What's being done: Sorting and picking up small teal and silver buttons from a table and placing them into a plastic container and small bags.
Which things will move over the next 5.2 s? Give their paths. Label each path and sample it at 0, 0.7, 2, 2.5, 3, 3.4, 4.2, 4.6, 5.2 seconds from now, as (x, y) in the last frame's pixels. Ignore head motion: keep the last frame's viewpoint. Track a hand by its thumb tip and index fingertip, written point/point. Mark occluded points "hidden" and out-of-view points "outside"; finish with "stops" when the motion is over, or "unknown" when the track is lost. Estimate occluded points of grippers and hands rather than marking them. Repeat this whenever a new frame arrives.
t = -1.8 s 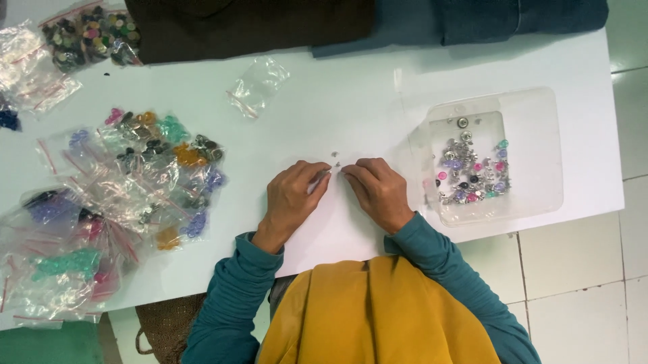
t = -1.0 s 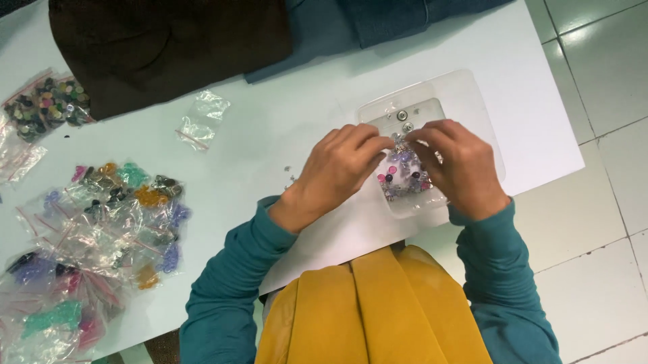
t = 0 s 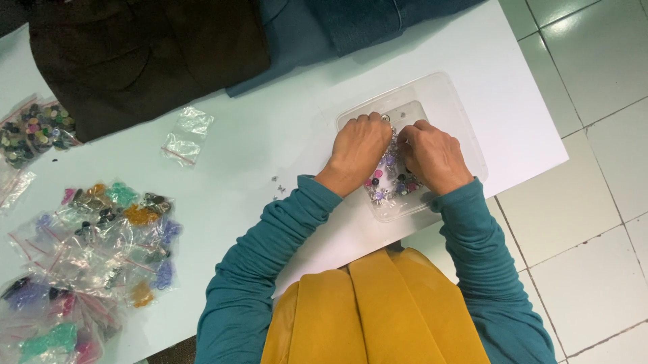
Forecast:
small silver button: hidden hidden hidden hidden hidden hidden hidden (358, 162) (277, 221)
left hand: (369, 140)/(373, 137) (395, 131)/(399, 124) (264, 216)/(257, 209) (316, 200)/(314, 188) (398, 118)/(397, 122) (399, 115)/(399, 126) (398, 109)/(401, 116) (326, 160)/(324, 162) (262, 228)/(260, 225)
right hand: (406, 146)/(403, 143) (406, 131)/(404, 130) (278, 208)/(273, 204) (336, 208)/(323, 207) (405, 140)/(407, 135) (414, 141)/(414, 137) (408, 139)/(416, 143) (367, 160)/(367, 158) (287, 219)/(284, 218)

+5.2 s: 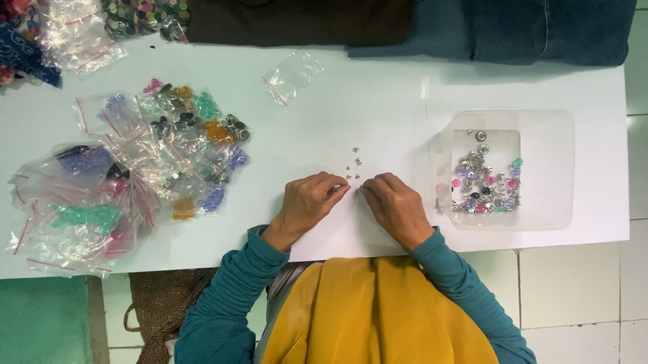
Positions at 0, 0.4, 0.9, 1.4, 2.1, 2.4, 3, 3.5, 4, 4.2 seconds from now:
small silver button: hidden hidden hidden hidden hidden hidden hidden (420, 191) (361, 193) (359, 193)
small silver button: hidden hidden hidden hidden hidden hidden hidden (355, 176) (346, 194) (347, 192)
left hand: (346, 187)/(344, 184) (356, 183)/(355, 176) (474, 157)/(480, 156) (470, 148)/(473, 150) (471, 149)/(474, 149) (474, 147)/(476, 145) (478, 148)/(483, 143) (352, 183)/(351, 176) (345, 200)/(341, 196) (346, 198)/(343, 192)
right hand: (367, 189)/(366, 187) (373, 194)/(371, 189) (506, 163)/(507, 154) (499, 166)/(495, 158) (494, 167)/(494, 164) (491, 166)/(492, 167) (495, 154)/(497, 155) (429, 194)/(426, 192) (367, 195)/(367, 193) (368, 194)/(367, 192)

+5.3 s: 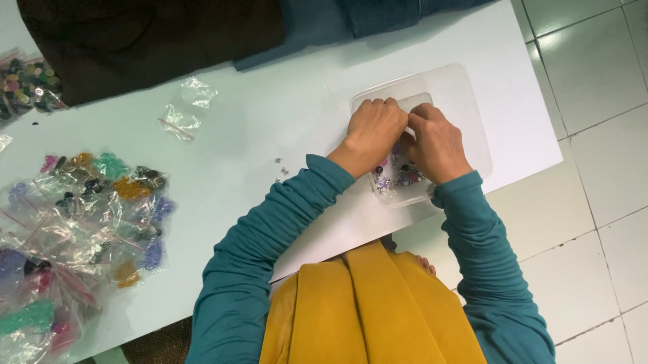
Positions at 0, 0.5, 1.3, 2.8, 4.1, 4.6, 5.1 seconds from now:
left hand: (384, 131)/(385, 128) (390, 129)/(386, 127) (351, 140)/(344, 141) (382, 140)/(384, 137) (396, 121)/(395, 124) (398, 119)/(395, 122) (390, 123)/(387, 127)
right hand: (406, 135)/(404, 128) (402, 142)/(406, 135) (374, 148)/(372, 144) (408, 138)/(406, 133) (414, 129)/(414, 129) (414, 126)/(416, 124) (410, 127)/(411, 123)

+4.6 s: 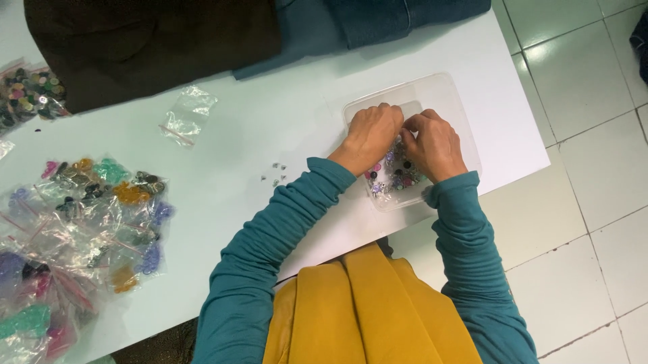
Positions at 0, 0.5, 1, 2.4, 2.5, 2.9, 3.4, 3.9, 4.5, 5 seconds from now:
small silver button: hidden hidden hidden hidden hidden hidden (392, 130) (294, 196) hidden hidden
left hand: (388, 125)/(386, 128) (381, 129)/(378, 132) (260, 195)/(259, 192) (379, 130)/(379, 132) (376, 132)/(376, 133) (375, 133)/(375, 136) (356, 134)/(353, 130) (264, 194)/(262, 188) (271, 183)/(273, 177) (378, 142)/(381, 144)
right hand: (404, 132)/(406, 130) (400, 133)/(401, 129) (299, 200)/(294, 198) (398, 140)/(400, 136) (398, 141)/(399, 137) (398, 141)/(402, 141) (398, 131)/(399, 129) (300, 194)/(297, 194) (310, 200)/(306, 196) (404, 138)/(401, 134)

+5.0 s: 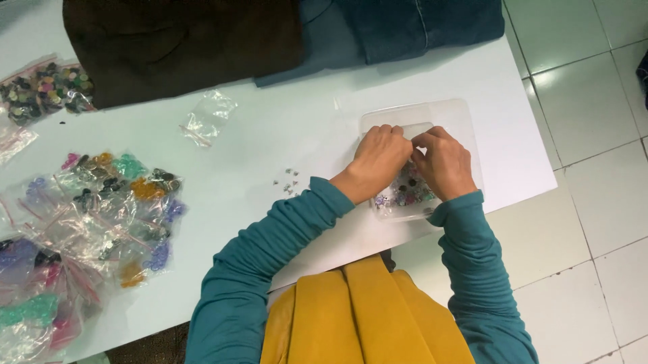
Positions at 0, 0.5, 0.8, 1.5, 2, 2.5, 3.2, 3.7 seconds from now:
small silver button: hidden hidden hidden hidden (326, 200) (298, 193) hidden hidden
small silver button: hidden hidden hidden hidden (307, 190) (262, 190) hidden hidden
left hand: (390, 154)/(394, 156) (392, 146)/(394, 151) (394, 148)/(394, 153) (401, 141)/(402, 146) (306, 195)/(304, 190) (281, 231)/(257, 190) (279, 202)/(267, 158) (239, 161)/(209, 137)
right hand: (416, 152)/(414, 148) (413, 157)/(413, 155) (411, 158)/(413, 157) (414, 145)/(418, 147) (333, 200)/(329, 198) (293, 222)/(298, 182) (288, 183)/(284, 158) (314, 142)/(310, 133)

